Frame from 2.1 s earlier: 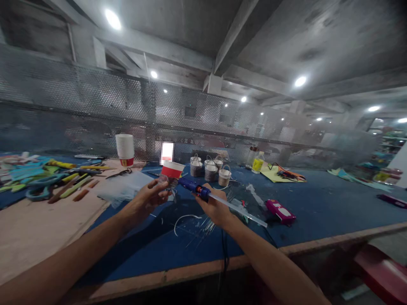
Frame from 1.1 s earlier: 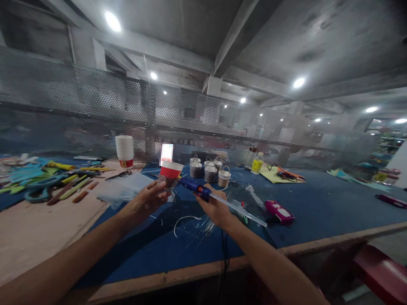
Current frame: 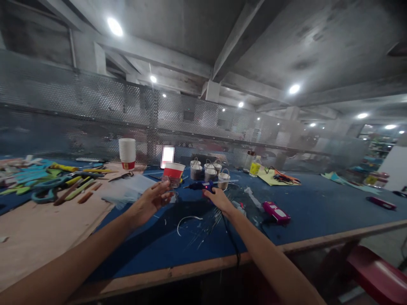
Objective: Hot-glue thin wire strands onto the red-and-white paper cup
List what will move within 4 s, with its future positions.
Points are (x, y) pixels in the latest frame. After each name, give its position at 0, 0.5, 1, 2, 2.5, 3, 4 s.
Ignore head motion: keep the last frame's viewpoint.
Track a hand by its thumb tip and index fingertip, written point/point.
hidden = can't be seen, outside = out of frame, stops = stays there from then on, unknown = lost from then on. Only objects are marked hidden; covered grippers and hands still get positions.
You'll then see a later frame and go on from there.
red-and-white paper cup: (173, 174) (175, 176) (173, 174) (175, 176) (177, 176) (179, 176) (180, 179)
blue hot glue gun: (202, 186) (202, 195) hidden hidden hidden hidden hidden
left hand: (171, 183)/(170, 184) (175, 185)/(172, 186) (173, 184)/(168, 181) (174, 185)/(170, 182) (175, 185)/(171, 185) (176, 186)/(177, 183) (179, 188)/(180, 185)
right hand: (203, 190)/(208, 196) (203, 196)/(212, 203) (171, 198)/(179, 190) (187, 183)/(186, 188) (188, 184)/(187, 189) (188, 184)/(187, 189) (187, 183)/(190, 190)

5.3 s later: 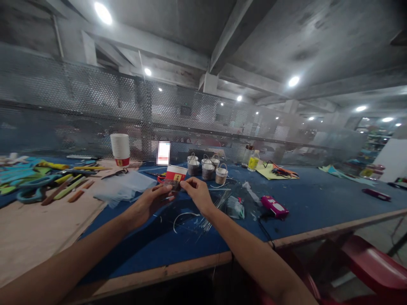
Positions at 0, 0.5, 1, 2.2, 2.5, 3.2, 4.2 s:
red-and-white paper cup: (176, 176) (176, 177) (173, 176) (168, 173) stops
blue hot glue gun: hidden hidden hidden (197, 191) (196, 182) (197, 178) (190, 185)
left hand: (174, 186)/(176, 184) (175, 187)/(174, 184) (173, 186)/(171, 183) (168, 185)/(164, 178) stops
right hand: (181, 182)/(183, 187) (181, 183)/(182, 189) (181, 182)/(182, 189) (198, 197)/(206, 199) (201, 188)/(206, 194) (193, 187)/(192, 189) (187, 193)/(192, 192)

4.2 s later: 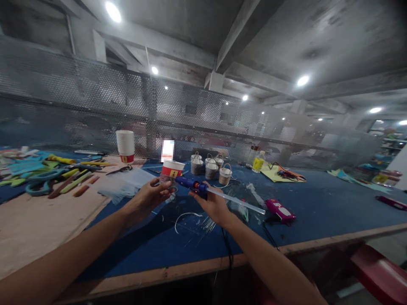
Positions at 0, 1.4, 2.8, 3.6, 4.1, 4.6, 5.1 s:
blue hot glue gun: (193, 185) (195, 184) (196, 183) (198, 181) (201, 180) (204, 180) (200, 192)

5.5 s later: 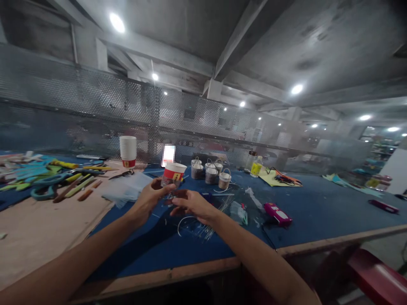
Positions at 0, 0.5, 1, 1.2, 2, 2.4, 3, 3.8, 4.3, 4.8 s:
red-and-white paper cup: (174, 175) (176, 176) (179, 177) (180, 177) (183, 179) stops
left hand: (175, 185)/(171, 180) (177, 186)/(175, 182) (179, 187)/(179, 182) (178, 187)/(181, 182) (179, 187)/(181, 185) (183, 191)/(183, 187) stops
right hand: (172, 200)/(172, 196) (189, 185)/(187, 190) stops

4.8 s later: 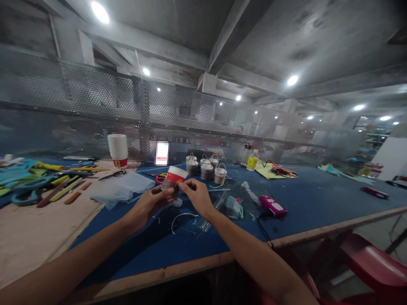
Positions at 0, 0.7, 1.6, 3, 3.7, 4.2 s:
left hand: (174, 189)/(175, 187) (173, 188)/(176, 184) (172, 186)/(179, 185) (174, 190)/(164, 184) (173, 187)/(166, 184) (173, 188)/(169, 186)
right hand: (180, 183)/(181, 189) (181, 184)/(183, 189) (182, 183)/(184, 188) (174, 192)/(173, 193) (180, 184)/(180, 189) (180, 185)/(181, 191)

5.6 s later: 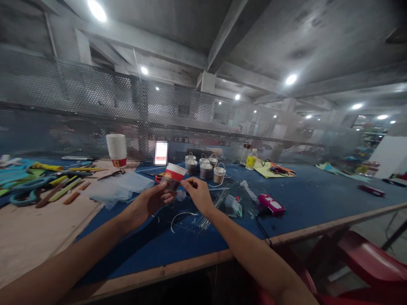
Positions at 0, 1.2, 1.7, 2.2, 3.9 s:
red-and-white paper cup: (173, 176) (174, 178) (175, 178) (176, 178) (130, 163)
left hand: (168, 182)/(173, 184) (172, 188)/(170, 185) (172, 188)/(173, 187) (170, 187)/(172, 185) (127, 168)/(134, 171)
right hand: (182, 181)/(182, 186) (180, 183)/(180, 189) (179, 184)/(181, 191) (182, 180)/(179, 191) (196, 178)/(192, 192)

